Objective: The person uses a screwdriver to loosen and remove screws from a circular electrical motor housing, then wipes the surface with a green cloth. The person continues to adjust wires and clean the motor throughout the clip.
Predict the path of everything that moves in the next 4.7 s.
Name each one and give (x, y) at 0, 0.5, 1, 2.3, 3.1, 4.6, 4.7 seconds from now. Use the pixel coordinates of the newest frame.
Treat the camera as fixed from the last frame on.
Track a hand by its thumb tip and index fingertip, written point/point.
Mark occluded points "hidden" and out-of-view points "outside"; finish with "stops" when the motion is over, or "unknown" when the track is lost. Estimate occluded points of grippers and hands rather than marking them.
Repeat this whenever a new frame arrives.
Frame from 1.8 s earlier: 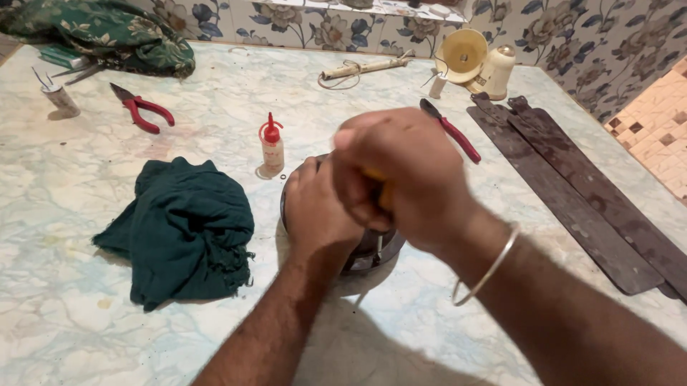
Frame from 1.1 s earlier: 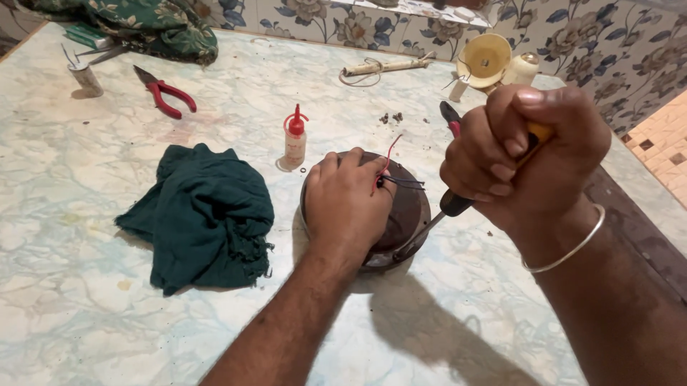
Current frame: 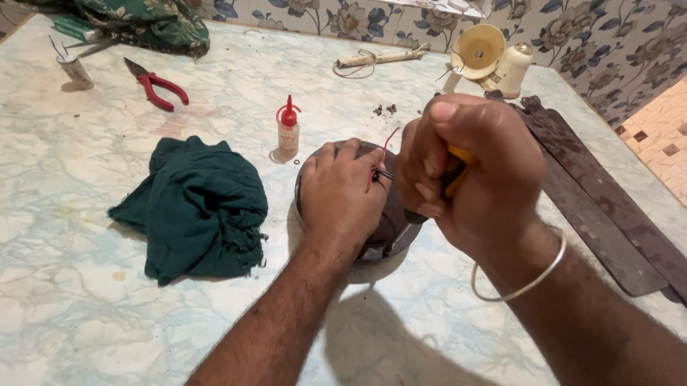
yellow and black screwdriver: (421, 209) (432, 207) (433, 210) (481, 182) (452, 190) (440, 194) (437, 202)
right hand: (461, 112)/(448, 168) (479, 102)/(462, 157) (481, 100)/(460, 153) (535, 67)/(538, 124) (496, 97)/(506, 137) (489, 102)/(489, 152) (495, 112)/(491, 162)

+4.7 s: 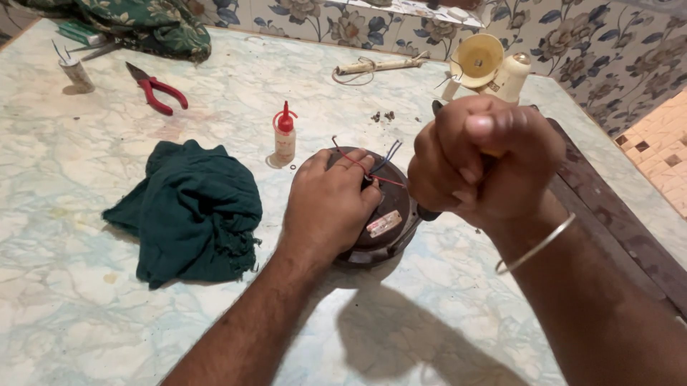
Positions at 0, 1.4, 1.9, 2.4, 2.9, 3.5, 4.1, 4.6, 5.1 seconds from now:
yellow and black screwdriver: (432, 209) (438, 207) (504, 199) (571, 242) (469, 296) (450, 286) (450, 289) (449, 297) (449, 297)
left hand: (376, 184)/(370, 159) (382, 182)/(374, 159) (382, 184)/(374, 164) (374, 184)/(370, 167) (335, 182)/(309, 164) (306, 202)/(301, 196) (299, 207)/(295, 202) (301, 185)/(305, 183) (304, 190)/(305, 184)
right hand: (489, 122)/(486, 170) (495, 120)/(475, 172) (662, 107)/(610, 171) outside/(684, 232) (440, 363)/(467, 332) (424, 373)/(436, 345) (417, 366)/(421, 353) (421, 202)/(411, 203) (422, 203)/(415, 203)

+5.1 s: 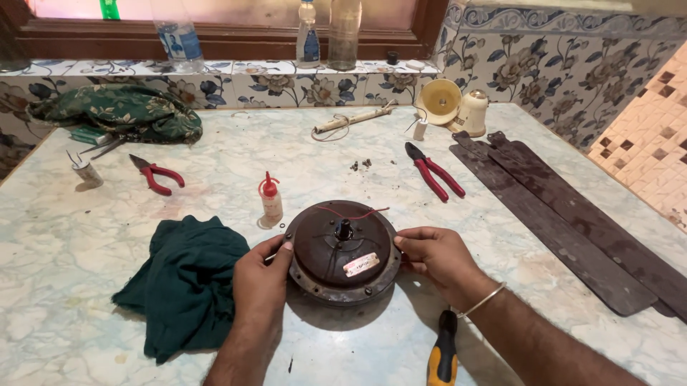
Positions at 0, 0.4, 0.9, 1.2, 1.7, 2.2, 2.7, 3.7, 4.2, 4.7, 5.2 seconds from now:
dark green cloth: (185, 285) (185, 285) (185, 285) (185, 285) (185, 285) (185, 285) (185, 285) (170, 350) (633, 312) (524, 302) (438, 294)
left hand: (288, 243)/(290, 237) (290, 241)/(293, 236) (283, 240)/(292, 241) (288, 241)/(293, 238) (287, 244)/(292, 244) (284, 245)/(286, 242) (272, 242)/(282, 248) (114, 299)/(97, 288) (167, 297)/(152, 284) (190, 297)/(173, 285) (405, 350)/(397, 323)
right hand: (399, 240)/(394, 240) (400, 235)/(392, 238) (395, 225)/(385, 234) (393, 225)/(380, 234) (393, 223)/(378, 243) (394, 227)/(378, 245) (394, 226)/(378, 241) (445, 347)/(444, 285) (458, 343)/(459, 276) (527, 307)/(544, 244) (516, 325)/(516, 234)

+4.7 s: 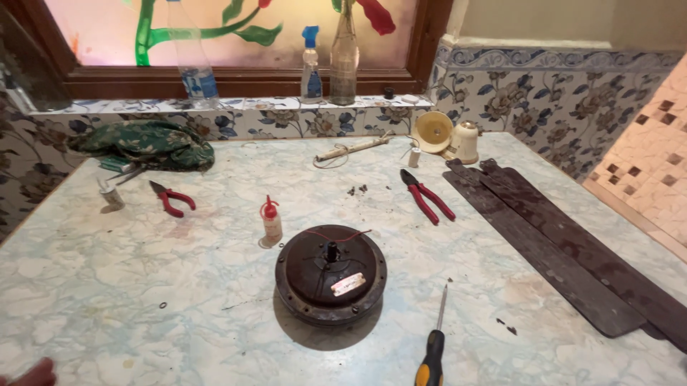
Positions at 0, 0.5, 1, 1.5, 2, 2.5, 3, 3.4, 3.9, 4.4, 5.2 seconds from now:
yellow and black screwdriver: (434, 346) (434, 346) (434, 346) (434, 346) (434, 346) (434, 346) (439, 339) (516, 306) outside (436, 353) (414, 283)
dark green cloth: (503, 319) (423, 311) (402, 308) (269, 363) (363, 374) (377, 370) (383, 363) (415, 357) (415, 357) (392, 357) (395, 324)
left hand: (189, 308)/(175, 297) (390, 367)/(383, 340) (375, 321)/(363, 287) (187, 312)/(187, 294) outside/(345, 357) (356, 384)/(343, 360) (347, 303)/(329, 294) (383, 334)/(375, 288) (370, 310)/(360, 296) (350, 278)/(323, 242) (367, 277)/(342, 231)
right hand: (498, 322)/(517, 261) (479, 336)/(480, 250) (410, 268)/(396, 239) (391, 359)/(384, 337) (396, 369)/(391, 360) (419, 349)/(410, 316) (442, 346)/(435, 325) (518, 343)/(526, 302) outside outside/(451, 355) (415, 301)/(413, 268)

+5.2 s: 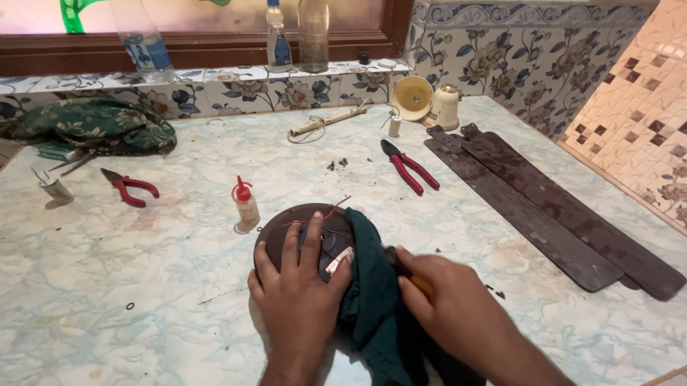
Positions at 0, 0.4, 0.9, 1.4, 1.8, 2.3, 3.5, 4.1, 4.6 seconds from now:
yellow and black screwdriver: (401, 267) (423, 329) (456, 372) (438, 341) (442, 354) (428, 329) (429, 262) (432, 266) (444, 283)
dark green cloth: (381, 306) (392, 309) (420, 317) (421, 317) (414, 318) (396, 323) (398, 311) (397, 313) (405, 316)
left hand: (350, 263)/(320, 215) (347, 261)/(316, 214) (417, 325)/(383, 291) (380, 303)/(367, 294) (359, 283)/(348, 280) (341, 239)/(279, 209) (351, 251)/(313, 212) stops
right hand: (402, 283)/(397, 248) (433, 362)/(427, 315) (478, 361)/(480, 344) (447, 373)/(443, 335) (460, 349)/(461, 336) (438, 357)/(434, 322) (413, 276)/(404, 247) (426, 284)/(420, 258) (438, 302)/(427, 275)

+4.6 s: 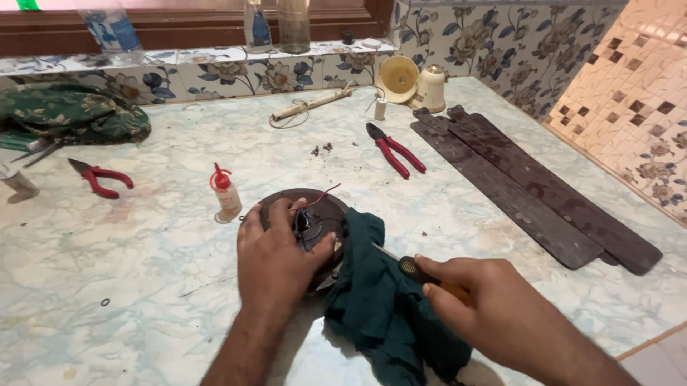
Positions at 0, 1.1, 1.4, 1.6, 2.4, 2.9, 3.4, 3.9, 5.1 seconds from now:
yellow and black screwdriver: (413, 269) (375, 225) (410, 274) (411, 317) (441, 318) (431, 310) (408, 273) (382, 214) (378, 266)
round brown motor housing: (298, 241) (295, 243) (295, 243) (294, 243) (290, 244) (292, 244) (296, 243) (295, 244) (288, 250)
dark green cloth: (384, 302) (392, 287) (389, 301) (385, 297) (395, 313) (393, 314) (382, 303) (398, 294) (375, 275)
left hand: (329, 238)/(286, 199) (326, 240)/(287, 203) (324, 238)/(286, 204) (324, 237)/(286, 204) (354, 276)/(296, 200) (346, 262)/(296, 199) (327, 255)/(290, 191) (328, 242)/(306, 194) (330, 236)/(290, 209)
right hand: (416, 287)/(406, 261) (384, 239)/(378, 218) (425, 298)/(420, 275) (431, 346)/(418, 308) (471, 353)/(463, 315) (452, 341)/(437, 303) (426, 295)/(417, 267) (390, 216)/(381, 210) (385, 289)/(381, 255)

